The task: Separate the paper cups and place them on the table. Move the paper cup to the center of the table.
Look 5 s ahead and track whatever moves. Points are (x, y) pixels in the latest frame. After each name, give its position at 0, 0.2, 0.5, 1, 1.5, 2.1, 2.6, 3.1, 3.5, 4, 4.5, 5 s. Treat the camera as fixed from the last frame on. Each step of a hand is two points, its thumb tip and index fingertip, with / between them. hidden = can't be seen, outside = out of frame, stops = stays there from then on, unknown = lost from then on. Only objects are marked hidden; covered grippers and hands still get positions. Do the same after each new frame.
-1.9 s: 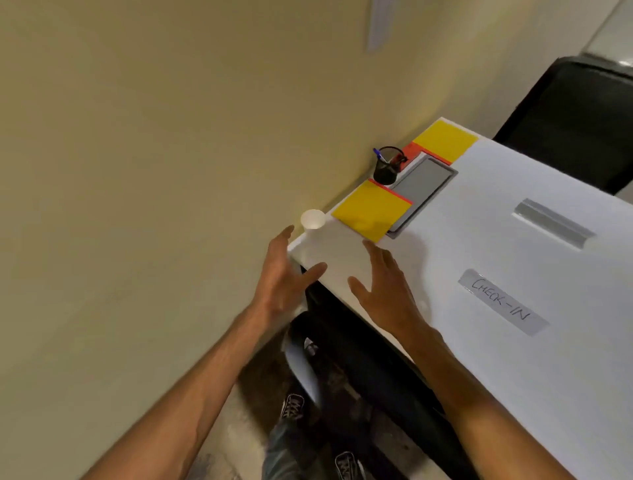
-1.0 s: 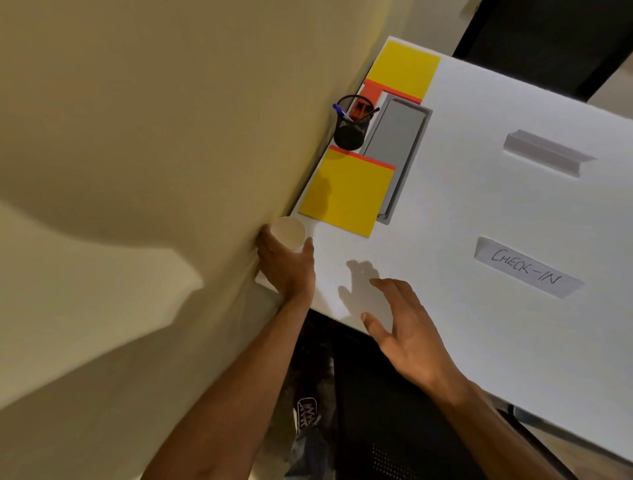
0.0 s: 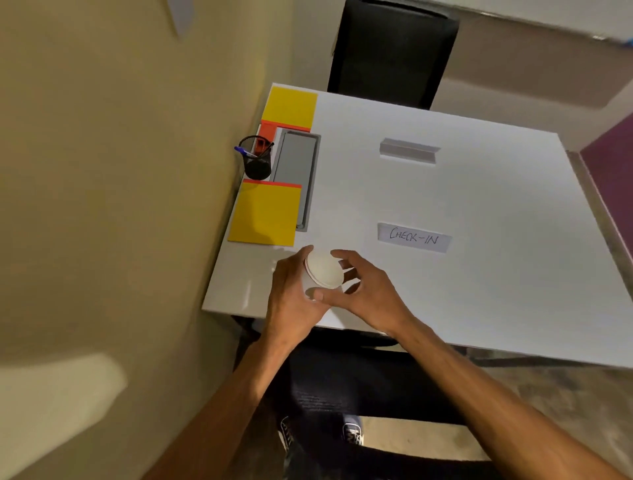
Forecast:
white paper cup: (324, 269) (354, 275) (420, 277) (606, 296) (612, 292) (556, 260) (495, 238) (479, 238) (476, 238) stops
white paper cup: (318, 277) (343, 282) (399, 283) (508, 307) (545, 285) (520, 237) (496, 216) (486, 213) (484, 215) (516, 223) (595, 254) outside
left hand: (338, 296)/(307, 250) (363, 300)/(337, 251) (431, 301)/(396, 246) (559, 339)/(528, 286) (597, 320)/(569, 267) (564, 259)/(530, 220) (539, 221)/(502, 198) (526, 218)/(494, 196) (525, 219)/(490, 196) (555, 235)/(533, 206) outside/(617, 239) outside
right hand: (316, 293)/(329, 254) (341, 295)/(355, 261) (409, 296)/(422, 263) outside/(603, 266) (607, 298)/(618, 270) (546, 267)/(559, 249) (489, 251)/(500, 231) (475, 252)/(483, 232) (473, 257)/(482, 226) (535, 244)/(538, 232) outside outside

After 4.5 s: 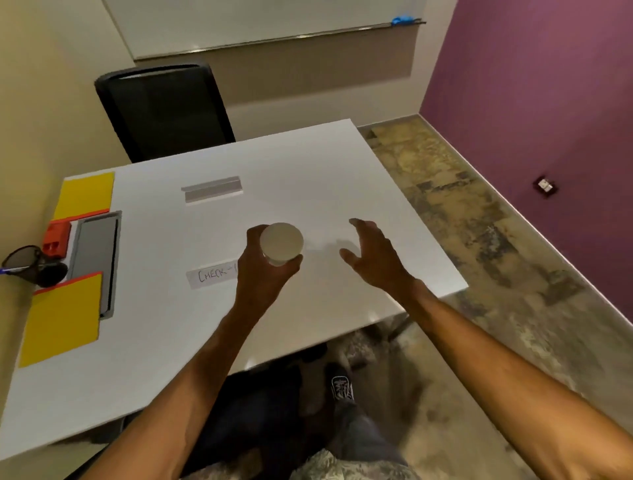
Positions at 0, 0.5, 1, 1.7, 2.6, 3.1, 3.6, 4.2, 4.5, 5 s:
white paper cup: (281, 244) (412, 248) (564, 216) (574, 155) (504, 67) (475, 29) (416, 9) (352, 5) outside (279, 8)
left hand: (303, 260)/(272, 230) (437, 272)/(409, 229) (586, 237)/(560, 198) (591, 167)/(568, 140) (517, 73)/(497, 62) (486, 32)/(469, 25) (425, 12)/(411, 6) (360, 6)/(346, 3) outside (283, 5)/(273, 8)
right hand: (341, 249)/(353, 220) (448, 264)/(465, 233) (599, 244)/(621, 215) (601, 184)/(615, 160) (520, 84)/(520, 69) (484, 41)/(481, 29) (427, 19)/(421, 11) (356, 12)/(345, 7) (321, 9)/(308, 6) (285, 15)/(263, 7)

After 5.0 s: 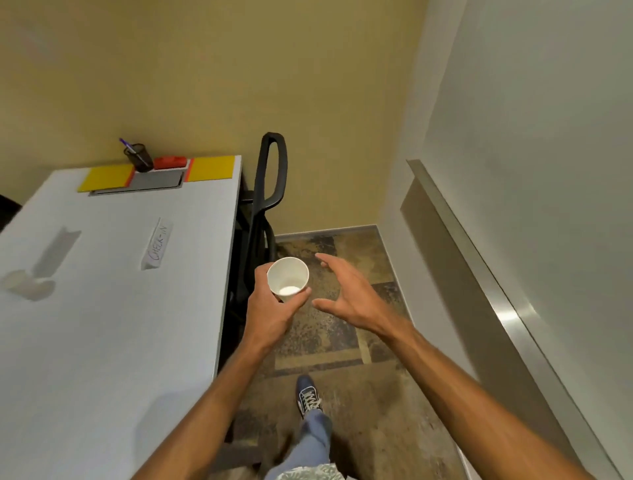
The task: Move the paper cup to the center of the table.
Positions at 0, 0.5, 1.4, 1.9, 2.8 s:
white paper cup: (288, 278) (226, 214) (136, 222) (124, 263) (126, 278)
left hand: (312, 290)/(281, 264) (246, 216)/(215, 207) (154, 216)/(105, 235) (130, 261)/(96, 276) (127, 279)/(98, 294)
right hand: (311, 301)/(319, 252) (229, 232)/(227, 202) (143, 234)/(124, 214) (138, 270)/(113, 257) (138, 285)/(111, 272)

